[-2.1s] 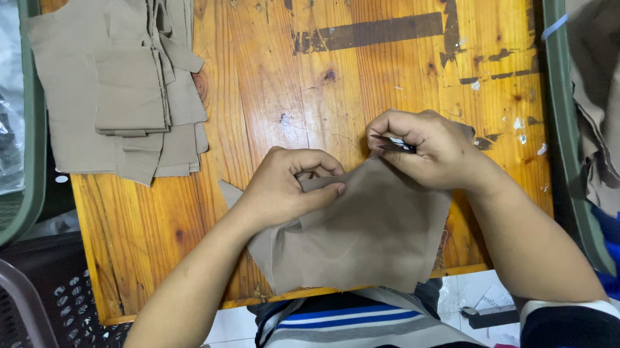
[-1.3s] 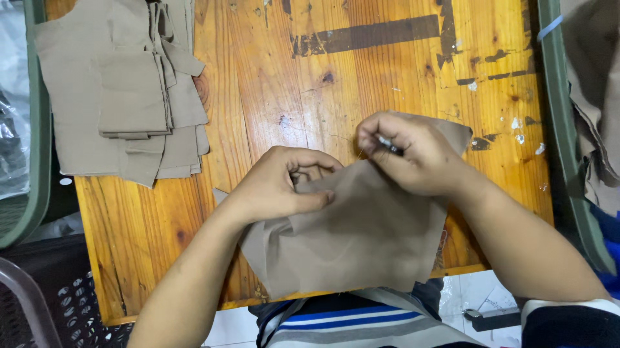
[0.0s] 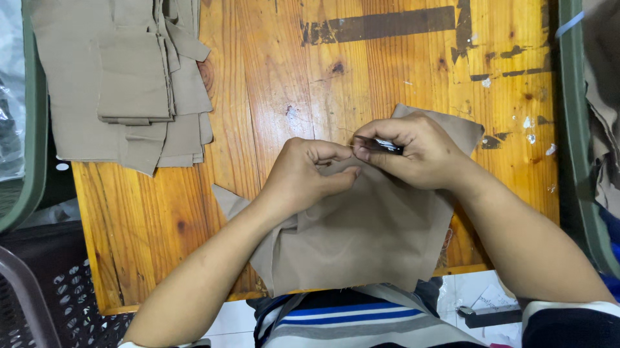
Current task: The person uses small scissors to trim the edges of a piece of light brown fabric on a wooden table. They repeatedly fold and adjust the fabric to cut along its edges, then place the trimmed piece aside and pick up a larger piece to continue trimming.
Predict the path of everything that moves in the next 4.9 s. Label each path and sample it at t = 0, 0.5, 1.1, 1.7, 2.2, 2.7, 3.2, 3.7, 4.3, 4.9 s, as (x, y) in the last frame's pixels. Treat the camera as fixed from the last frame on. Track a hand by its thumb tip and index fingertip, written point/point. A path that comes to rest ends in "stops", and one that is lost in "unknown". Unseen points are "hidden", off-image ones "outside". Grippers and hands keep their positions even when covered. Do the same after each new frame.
small black scissors: (386, 146) (404, 123) (391, 132) (406, 146) (400, 148) (400, 149) (403, 139) (421, 114) (391, 128) (399, 144)
left hand: (359, 174)/(362, 159) (359, 179)/(366, 170) (364, 166)/(369, 168) (352, 149)/(360, 153) (356, 145)/(364, 148) (356, 147)/(365, 148) (351, 145)/(359, 148) (349, 143)/(357, 146) (353, 139)/(363, 127) (307, 131)/(327, 94)
right hand: (358, 154)/(351, 149) (374, 127)/(369, 125) (354, 146)/(354, 139) (387, 158)/(380, 154) (380, 162)/(378, 158) (380, 164)/(380, 162) (383, 153)/(379, 147) (383, 127)/(379, 121) (350, 152)/(354, 137) (363, 162)/(350, 119)

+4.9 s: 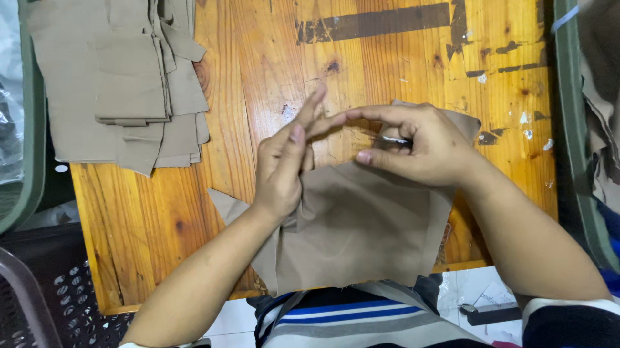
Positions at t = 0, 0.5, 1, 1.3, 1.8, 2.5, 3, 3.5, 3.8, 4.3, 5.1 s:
small black scissors: (393, 141) (407, 140) (401, 142) (386, 145) (374, 151) stops
left hand: (300, 128)/(321, 92) (334, 157)/(339, 124) (353, 174)/(362, 162) (349, 166)/(355, 156) (351, 167)/(355, 156) (353, 170)/(357, 160) (353, 168)/(357, 158) (352, 169)/(357, 159) stops
right hand: (358, 160)/(344, 116) (370, 162)/(369, 162) (370, 165)/(372, 163) (381, 151)/(364, 147) (365, 151)/(356, 160) (361, 150)/(352, 162) (359, 150)/(351, 160) (359, 154)/(352, 161) (360, 157)/(354, 160) (360, 156)/(351, 161) (352, 158)/(345, 162)

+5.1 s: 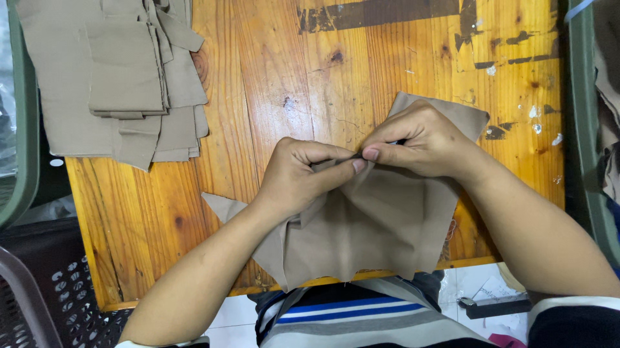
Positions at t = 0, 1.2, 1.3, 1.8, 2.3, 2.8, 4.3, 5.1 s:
small black scissors: (379, 149) (387, 142) (391, 142) (396, 139) (397, 139) (397, 140) (411, 132) (402, 142)
left hand: (358, 168)/(363, 158) (353, 170)/(352, 165) (346, 163)/(350, 161) (335, 146)/(341, 144) (328, 136)/(334, 137) (327, 130)/(329, 135) (333, 133)/(332, 136) (284, 103)/(287, 110)
right hand: (357, 154)/(350, 158) (367, 173)/(352, 136) (362, 165)/(364, 146) (364, 160)/(369, 152) (368, 161)/(372, 155) (368, 163)/(375, 153) (392, 150)/(392, 143) (376, 160)/(374, 152)

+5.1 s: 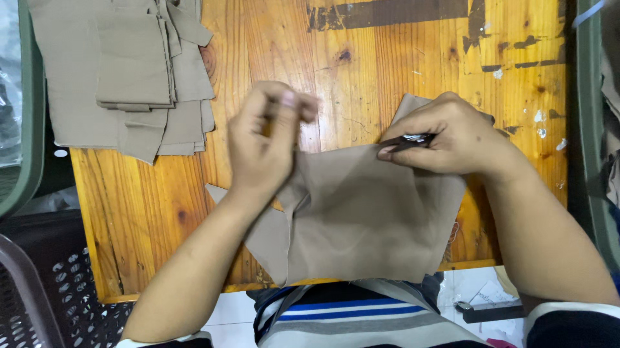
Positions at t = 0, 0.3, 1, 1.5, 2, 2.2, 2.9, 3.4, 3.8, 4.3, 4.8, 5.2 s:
small black scissors: (409, 140) (431, 138) (437, 136) (437, 135) (434, 139) (432, 140) (400, 148) (392, 150) (392, 152) (392, 151) (403, 146) (408, 151)
left hand: (293, 96)/(295, 104) (343, 168)/(345, 133) (330, 135)/(331, 142) (318, 119)/(318, 122) (357, 160)/(362, 160) (356, 155)/(358, 164) (356, 149)/(352, 159) (359, 147)/(356, 155) (357, 148)/(357, 154) (352, 147)/(357, 150) (346, 142)/(353, 136) (336, 131)/(335, 114)
right hand: (382, 158)/(380, 150) (399, 161)/(398, 155) (408, 163)/(403, 152) (406, 162)/(407, 156) (402, 167)/(403, 161) (401, 168)/(404, 162) (382, 157)/(378, 162) (376, 156)/(390, 165) (374, 159)/(393, 167) (376, 151)/(359, 155) (382, 141)/(390, 161) (381, 171)/(412, 168)

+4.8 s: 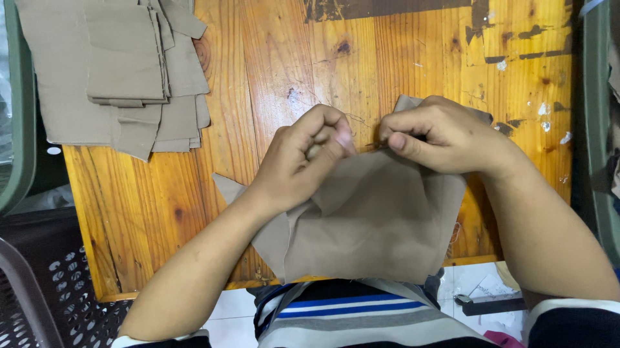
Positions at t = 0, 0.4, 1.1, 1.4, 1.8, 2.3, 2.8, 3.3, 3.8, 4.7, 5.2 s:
small black scissors: (403, 141) (409, 146) (438, 137) (439, 121) (387, 131) (387, 141) (385, 140) (383, 143) (383, 142) (389, 139) (390, 136)
left hand: (345, 137)/(352, 131) (334, 126)/(334, 108) (336, 154)/(335, 154) (336, 148)/(338, 146) (341, 150)/(341, 150) (341, 143)/(340, 145) (345, 147)/(344, 151) (343, 144)/(341, 151) (344, 145)/(340, 150) (351, 164)/(358, 151) (351, 158)/(359, 145)
right hand: (382, 136)/(391, 156) (381, 167)/(412, 164) (413, 167)/(441, 159) (418, 169)/(416, 140) (371, 143)/(362, 129) (372, 155)/(356, 143) (372, 152)/(352, 147) (370, 156)/(349, 145) (370, 156)/(352, 145) (375, 153)/(361, 143) (370, 151)/(355, 143)

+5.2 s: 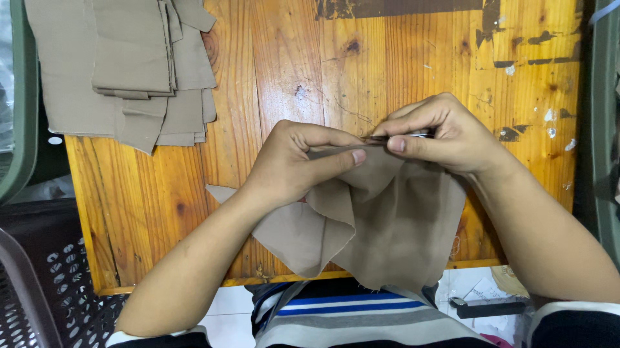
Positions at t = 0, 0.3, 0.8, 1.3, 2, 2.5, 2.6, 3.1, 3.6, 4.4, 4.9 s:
small black scissors: (400, 136) (396, 141) (395, 140) (397, 139) (396, 140) (397, 139) (397, 138) (396, 142) (394, 141) (448, 111) (493, 65)
left hand: (360, 157)/(368, 144) (360, 158)/(367, 147) (360, 158)/(368, 149) (357, 156)/(365, 148) (363, 158)/(368, 149) (364, 155)/(369, 146) (363, 153)/(368, 145) (362, 157)/(367, 148) (363, 157)/(368, 148) (354, 157)/(354, 143) (356, 157)/(359, 144)
right hand: (379, 151)/(364, 142) (378, 154)/(366, 144) (376, 153)/(364, 147) (378, 152)/(364, 146) (379, 152)/(368, 146) (377, 152)/(366, 146) (377, 152)/(366, 148) (375, 156)/(365, 148) (373, 154)/(364, 146) (407, 133)/(435, 123) (437, 74)/(471, 88)

